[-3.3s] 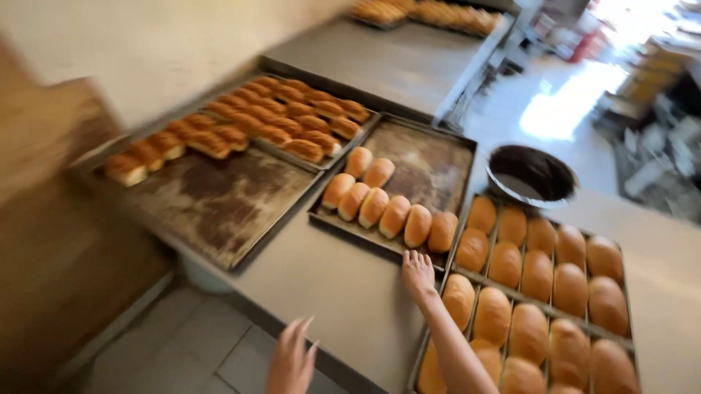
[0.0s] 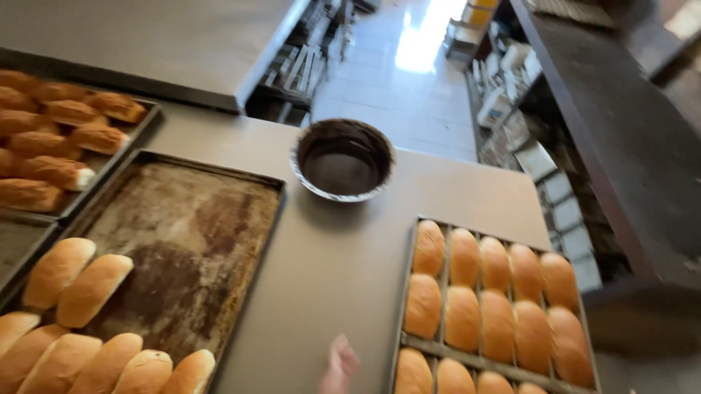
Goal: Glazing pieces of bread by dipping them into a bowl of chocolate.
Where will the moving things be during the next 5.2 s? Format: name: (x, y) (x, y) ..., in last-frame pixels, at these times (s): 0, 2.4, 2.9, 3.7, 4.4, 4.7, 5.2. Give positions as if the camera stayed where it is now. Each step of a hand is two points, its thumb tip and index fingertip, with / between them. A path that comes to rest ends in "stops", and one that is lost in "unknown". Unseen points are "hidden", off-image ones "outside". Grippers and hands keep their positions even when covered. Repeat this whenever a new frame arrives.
oblong bread bun: (94, 290) (94, 290) (178, 317) outside outside outside outside
oblong bread bun: (59, 271) (59, 271) (163, 298) (222, 323) stops
left hand: (337, 340)/(347, 344) (180, 354)/(161, 330) (197, 309)/(175, 283) (279, 360)/(293, 324) (241, 368)/(228, 373) (227, 371)/(227, 354) (234, 376)/(236, 349)
right hand: (641, 381)/(631, 387) (267, 387)/outside (192, 324)/(235, 304) outside outside outside outside/(441, 377)

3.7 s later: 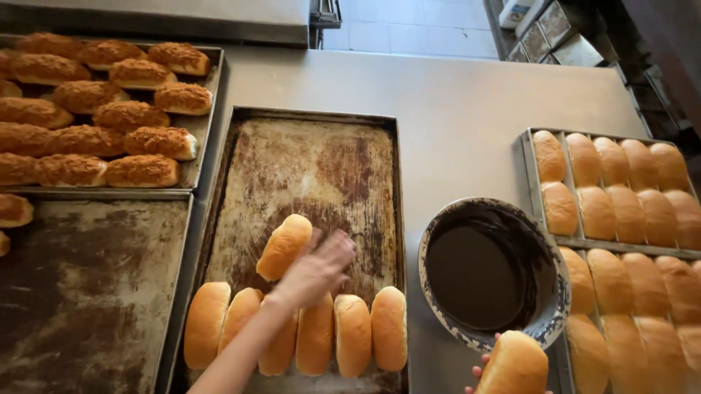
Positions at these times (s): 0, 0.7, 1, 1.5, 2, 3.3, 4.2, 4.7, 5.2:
oblong bread bun: (513, 370) (517, 308) (519, 282) (494, 275) (481, 256) (537, 305) (504, 251) (498, 268) (479, 272)
oblong bread bun: (285, 247) (285, 247) (285, 247) (285, 247) (285, 247) (285, 247) (292, 245) (307, 275) (306, 276)
left hand: (344, 273)/(349, 241) (319, 282)/(306, 288) (301, 288)/(295, 274) (307, 292)/(303, 269) (312, 293)/(309, 268) (307, 292)/(302, 267) (303, 256)/(289, 223) (312, 292)/(322, 245) (327, 293)/(324, 257)
right hand: (554, 378)/(506, 339) (523, 331)/(481, 312) (492, 301)/(520, 277) (469, 301)/(489, 267) (461, 292)/(479, 253) (538, 311)/(522, 327) (493, 287)/(495, 255) (506, 296)/(494, 263) (474, 299)/(479, 267)

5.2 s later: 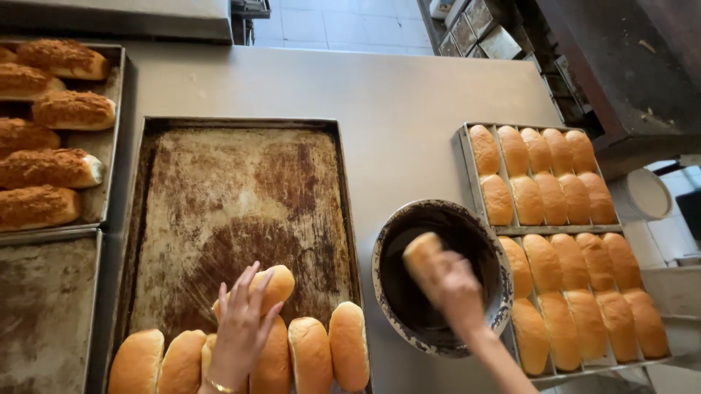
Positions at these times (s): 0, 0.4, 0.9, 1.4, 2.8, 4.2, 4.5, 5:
oblong bread bun: (427, 264) (442, 267) (420, 270) (434, 279) (202, 208) (150, 152) (159, 160) (147, 138)
oblong bread bun: (254, 293) (253, 297) (252, 294) (251, 294) (241, 282) hidden hidden (247, 279)
left hand: (281, 306)/(271, 270) (279, 307)/(275, 280) (281, 306)/(281, 280) (286, 305)/(287, 282) (162, 204)/(183, 193) (127, 185)/(143, 178) (122, 188)/(135, 185) (153, 232)/(162, 219)
right hand: (426, 277)/(426, 246) (451, 275)/(434, 252) (427, 276)/(429, 248) (435, 276)/(436, 248) (232, 247)/(243, 221) (160, 185)/(189, 181) (163, 195)/(188, 184) (255, 274)/(242, 241)

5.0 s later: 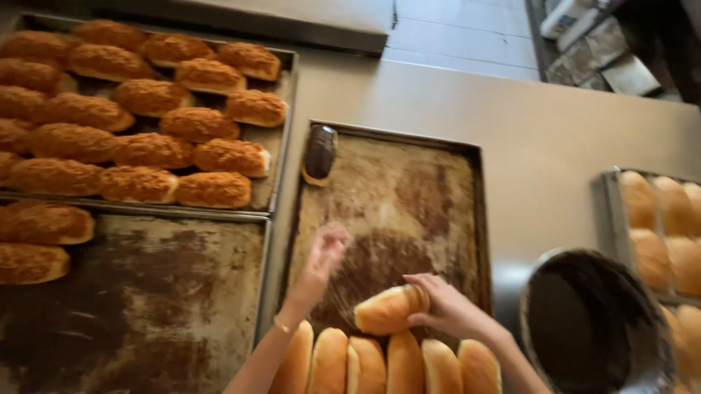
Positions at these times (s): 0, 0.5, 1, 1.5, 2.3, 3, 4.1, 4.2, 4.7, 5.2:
oblong bread bun: (391, 310) (460, 326) (573, 379) (556, 342) (545, 322) (610, 379) (563, 338) (591, 326) (578, 320) (541, 328)
left hand: (339, 248)/(343, 235) (482, 377)/(463, 310) (459, 360)/(450, 318) (450, 357)/(442, 322) (460, 347)/(455, 319) (446, 345)/(443, 316) (468, 347)/(464, 318) (468, 347)/(465, 319) (469, 351)/(468, 324) (502, 349)/(471, 313)
right hand: (413, 313)/(405, 276) (529, 349)/(494, 294) (622, 390)/(578, 367) (556, 348)/(582, 319) (540, 329)/(567, 300) (622, 362)/(595, 351) (585, 354)/(583, 318) (589, 343)/(598, 309) (577, 334)/(588, 308) (556, 347)/(567, 315)

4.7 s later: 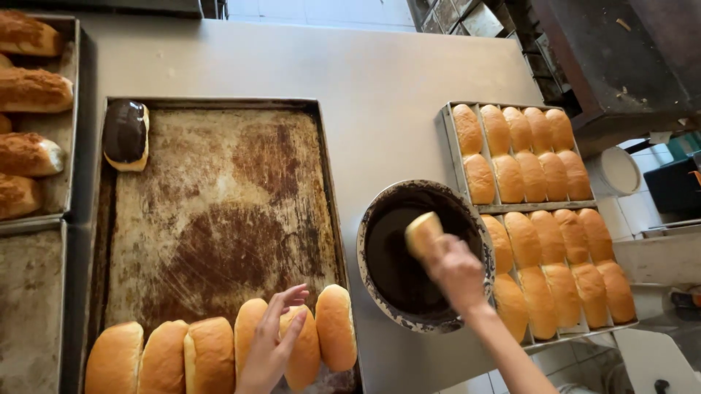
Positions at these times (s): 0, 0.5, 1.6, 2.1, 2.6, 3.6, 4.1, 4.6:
oblong bread bun: (427, 241) (400, 261) (398, 253) (405, 255) (279, 281) (236, 365) (182, 219) (185, 185)
left hand: (307, 315)/(307, 288) (337, 300)/(322, 273) (305, 301)/(313, 278) (333, 274)/(343, 251) (238, 261)/(250, 238) (221, 347)/(269, 325) (173, 240)/(201, 221) (182, 204)/(206, 197)
right hand: (426, 255)/(421, 230) (411, 273)/(403, 243) (402, 260)/(402, 230) (414, 261)/(398, 250) (311, 277)/(290, 276) (266, 276)/(252, 303) (216, 273)/(231, 236) (212, 219)/(216, 202)

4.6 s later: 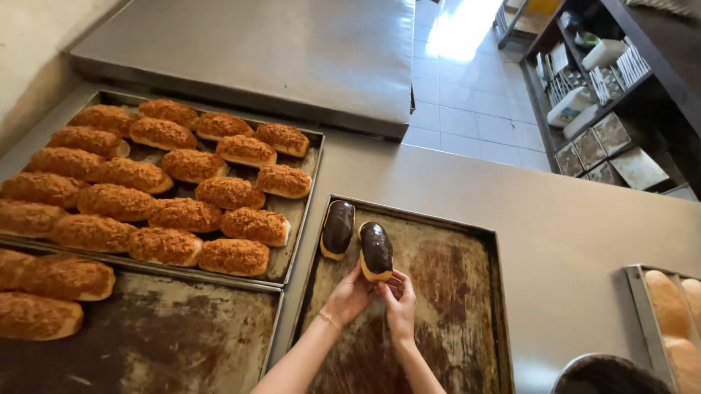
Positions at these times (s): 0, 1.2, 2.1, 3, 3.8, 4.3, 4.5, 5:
oblong bread bun: (376, 251) (392, 225) stops
left hand: (361, 263)/(379, 264) outside/(427, 389) outside outside/(489, 382) outside/(503, 383) stops
right hand: (381, 286)/(387, 272) outside outside outside outside/(576, 390) outside/(572, 389) outside outside

